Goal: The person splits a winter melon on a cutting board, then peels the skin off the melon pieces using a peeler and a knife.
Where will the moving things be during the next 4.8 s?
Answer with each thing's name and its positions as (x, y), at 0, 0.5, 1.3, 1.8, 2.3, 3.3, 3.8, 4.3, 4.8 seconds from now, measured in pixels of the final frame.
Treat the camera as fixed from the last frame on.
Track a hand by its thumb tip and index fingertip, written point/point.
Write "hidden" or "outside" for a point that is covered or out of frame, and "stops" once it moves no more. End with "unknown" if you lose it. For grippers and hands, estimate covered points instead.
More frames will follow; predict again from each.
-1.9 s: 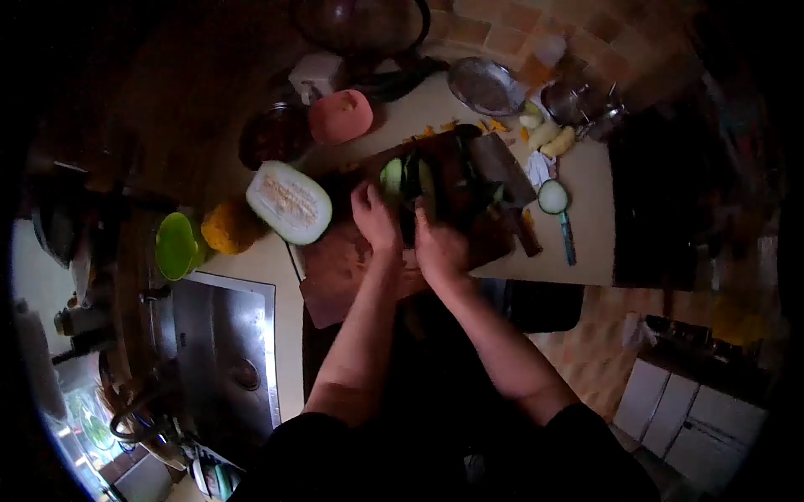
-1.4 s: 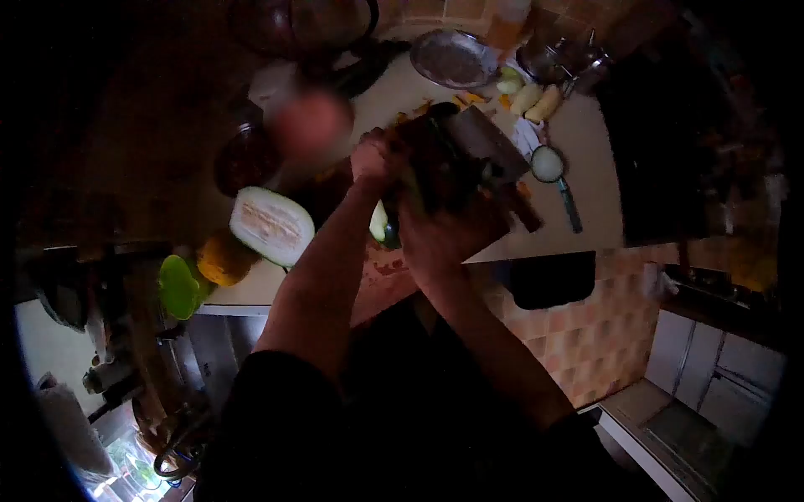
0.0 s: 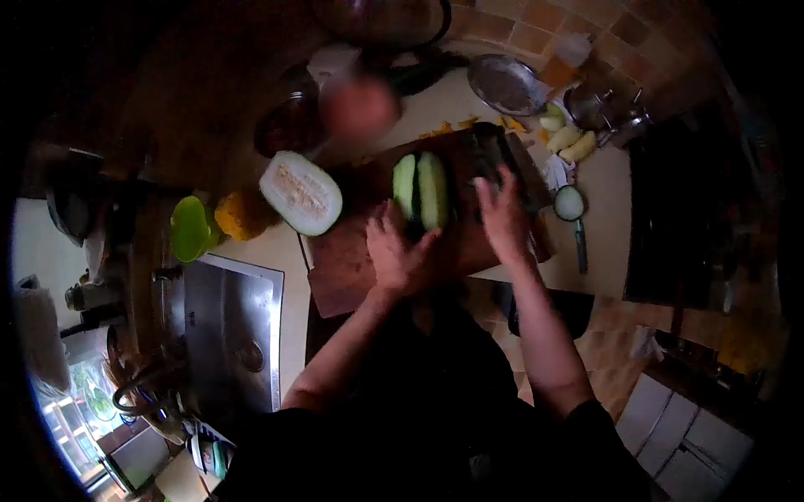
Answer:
pale green peeled winter melon half: (420, 192) (410, 197) (423, 186) (421, 192) (431, 205) (430, 186) (429, 192) (419, 244) (415, 233)
metal vegetable peeler: (487, 176) (461, 182) (422, 192) (428, 220) hidden hidden (536, 214) (501, 227) (462, 242)
left hand: (431, 233)/(391, 201) (435, 238)/(389, 204) (410, 229)/(393, 204) (402, 195)/(403, 163) (457, 168)/(464, 158) (407, 193)/(401, 183) (452, 230)/(410, 185) (398, 279)/(400, 227) (380, 244)/(375, 203)
right hand: (483, 182)/(503, 169) (421, 168)/(425, 153) (431, 220)/(430, 190) (427, 235)/(429, 215) (427, 247)/(429, 221) (433, 236)/(449, 227) (523, 207)/(533, 202) (461, 217)/(468, 216) (453, 255)/(465, 241)

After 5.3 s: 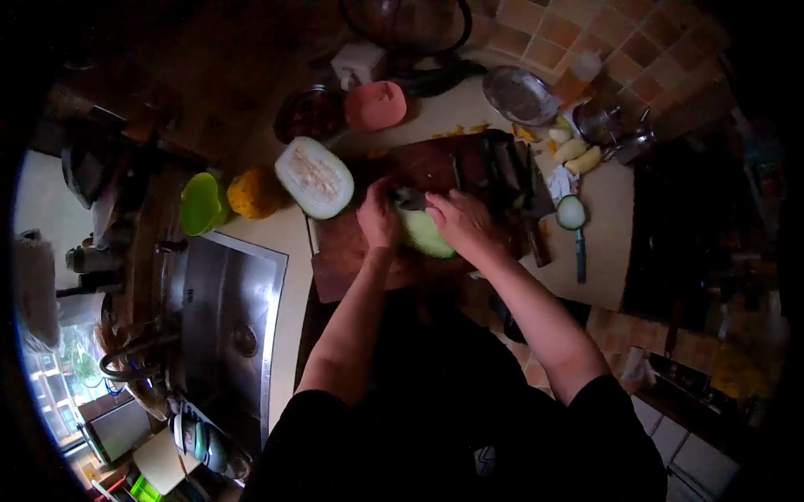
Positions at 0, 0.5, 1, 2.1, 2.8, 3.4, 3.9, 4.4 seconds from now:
pale green peeled winter melon half: (425, 230) (426, 226) (426, 224) (422, 223) (433, 229) (417, 245) (391, 249) (401, 241)
metal vegetable peeler: (418, 201) (432, 208) (460, 239) (453, 223) (474, 230) (460, 225) (446, 213) (455, 196)
left hand: (384, 189)/(388, 179) (383, 193)/(385, 180) (382, 195)/(386, 182) (382, 192)/(387, 183) (413, 246)/(423, 191) (399, 273)/(392, 216) (387, 273)/(349, 230) (385, 263)/(373, 228)
right hand: (430, 208)/(430, 194) (444, 217)/(443, 202) (470, 254)/(471, 231) (451, 238)/(463, 223) (465, 236)/(467, 241) (447, 226)/(450, 230) (437, 229)/(433, 225) (447, 207)/(455, 195)

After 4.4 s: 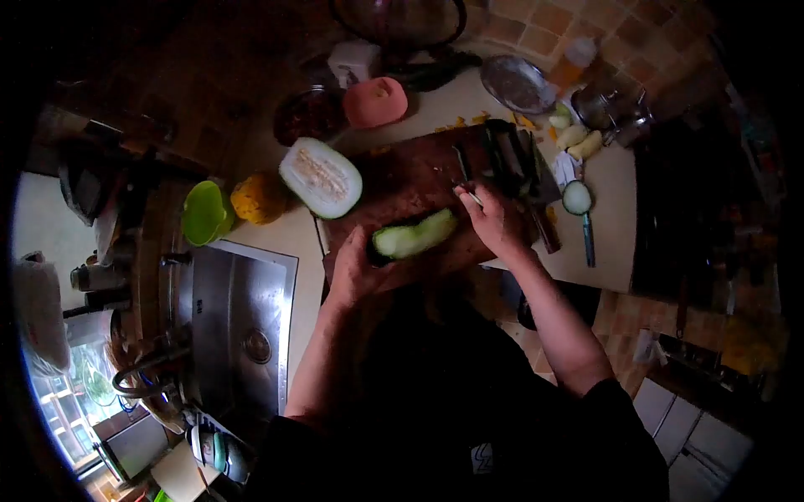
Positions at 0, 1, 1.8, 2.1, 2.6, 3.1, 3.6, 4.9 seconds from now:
pale green peeled winter melon half: (413, 236) (403, 246) (388, 230) (392, 236) (396, 235) (407, 232) (408, 233) (457, 217)
metal vegetable peeler: (464, 187) (421, 228) (470, 194) (450, 207) (451, 226) (455, 218) (486, 188) (514, 195)
light green strip of melon peel: hidden hidden (438, 239) (438, 239) (438, 239) (452, 236) hidden (512, 181)
left hand: (399, 259)/(384, 225) (396, 268)/(381, 234) (382, 264)/(361, 228) (382, 269)/(368, 226) (369, 257)/(361, 218) (401, 266)/(377, 209) (401, 260)/(390, 211) (444, 238)/(449, 187)
right hand: (456, 198)/(463, 186) (432, 236)/(415, 208) (477, 205)/(474, 179) (452, 210)/(458, 190) (442, 235)/(443, 230) (453, 236)/(468, 204) (480, 206)/(497, 176) (518, 202)/(511, 200)

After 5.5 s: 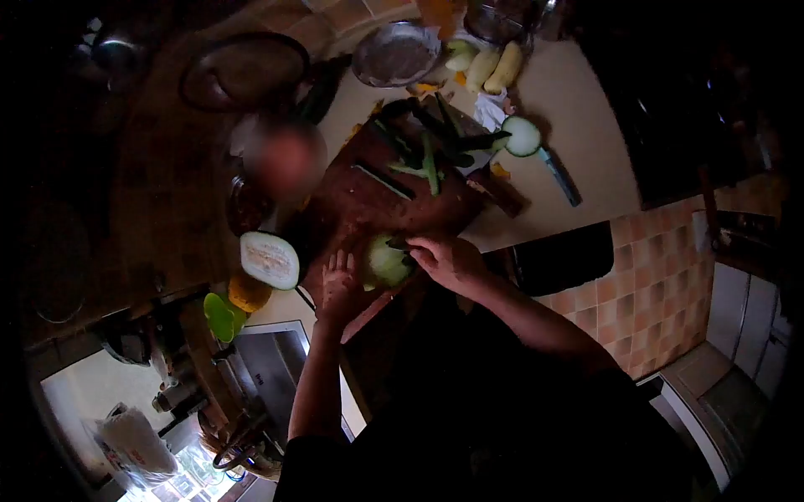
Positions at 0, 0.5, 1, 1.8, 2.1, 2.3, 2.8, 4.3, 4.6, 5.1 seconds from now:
pale green peeled winter melon half: (386, 260) (382, 262) (383, 262) (382, 244) (388, 247) (388, 245) (388, 246) (380, 232) stops
metal vegetable peeler: (402, 246) (391, 243) (395, 247) (388, 222) (394, 223) (396, 224) (393, 223) (408, 252) (411, 236) (397, 224)
left hand: (387, 288)/(358, 241) (386, 292)/(352, 249) (384, 292)/(353, 249) (388, 270)/(351, 228) (396, 269)/(368, 220) (394, 269)/(366, 221) (396, 270)/(365, 220) (393, 258)/(351, 230) stops
right hand: (414, 251)/(411, 238) (403, 253)/(402, 240) (408, 256)/(406, 245) (400, 228)/(398, 219) (407, 230)/(404, 220) (408, 231)/(405, 221) (410, 228)/(407, 218) (424, 261)/(421, 251) (424, 246)/(422, 233) (412, 236)/(410, 224)

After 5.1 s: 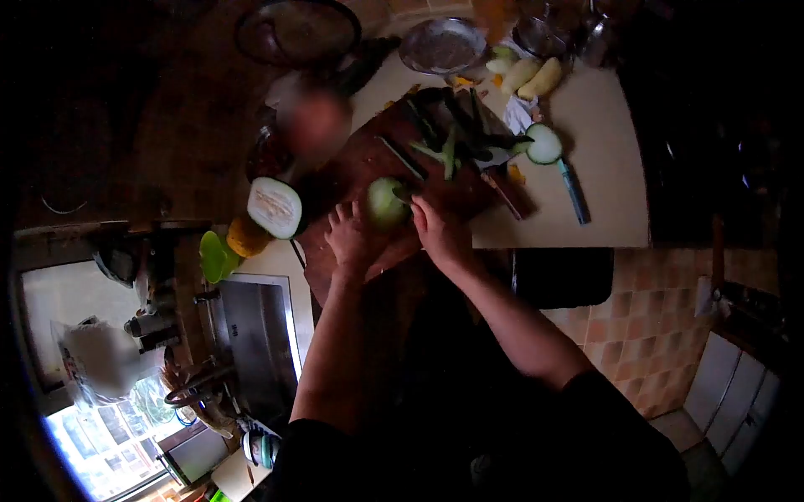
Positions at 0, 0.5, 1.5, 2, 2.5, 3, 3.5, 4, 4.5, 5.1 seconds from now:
pale green peeled winter melon half: (386, 203) (385, 202) (358, 206) (364, 203) (379, 207) (375, 206) (375, 198) (349, 197) (345, 199) (323, 226)
metal vegetable peeler: (404, 196) (423, 201) (411, 210) (394, 174) (398, 199) (399, 194) (423, 189) (435, 189) (393, 188) (320, 225)
left hand: (391, 228)/(357, 194) (391, 225)/(358, 191) (372, 217)/(371, 193) (371, 222)/(360, 186) (375, 226)/(375, 196) (378, 220)/(377, 194) (371, 221)/(366, 194) (353, 214)/(351, 196) (342, 212)/(335, 186) (342, 240)/(322, 207)
right hand: (416, 211)/(417, 200) (431, 211)/(437, 201) (396, 210)/(408, 207) (396, 191)/(403, 173) (407, 210)/(404, 185) (413, 201)/(412, 183) (434, 206)/(434, 188) (444, 195)/(450, 183) (370, 200)/(382, 181) (340, 230)/(328, 208)

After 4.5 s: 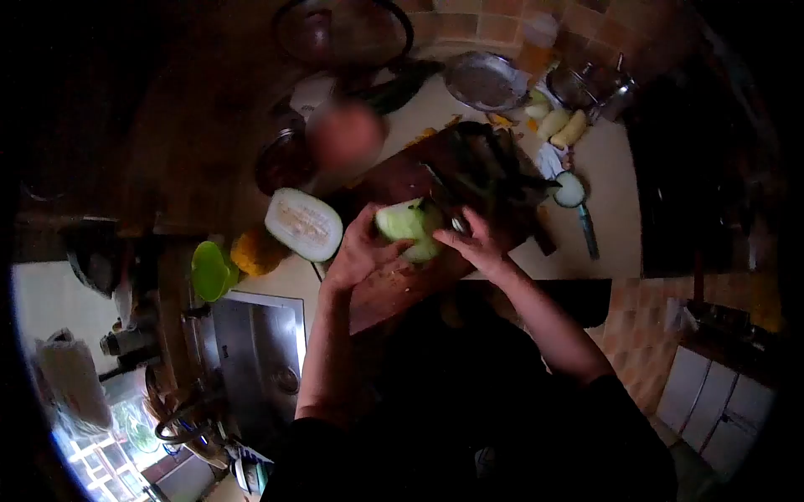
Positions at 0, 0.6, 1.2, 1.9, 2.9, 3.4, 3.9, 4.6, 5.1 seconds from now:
pale green peeled winter melon half: (408, 228) (393, 257) (396, 261) (377, 256) (366, 267) (363, 284) (372, 287) (371, 285) (378, 273)
metal vegetable peeler: (456, 222) (404, 259) (426, 253) (397, 241) (464, 233) (367, 267) (357, 282) (377, 277) (455, 223)
left hand: (410, 244)/(401, 214) (413, 273)/(395, 237) (415, 274)/(408, 239) (399, 273)/(389, 241) (365, 288)/(348, 252) (356, 304)/(341, 276) (373, 301)/(354, 277) (367, 303)/(358, 278) (362, 304)/(359, 283)
right hand: (435, 233)/(441, 213) (426, 265)/(419, 242) (445, 258)/(436, 236) (415, 246)/(410, 223) (470, 233)/(466, 216) (381, 270)/(355, 251) (375, 284)/(349, 269) (393, 280)/(364, 263) (464, 228)/(448, 206)

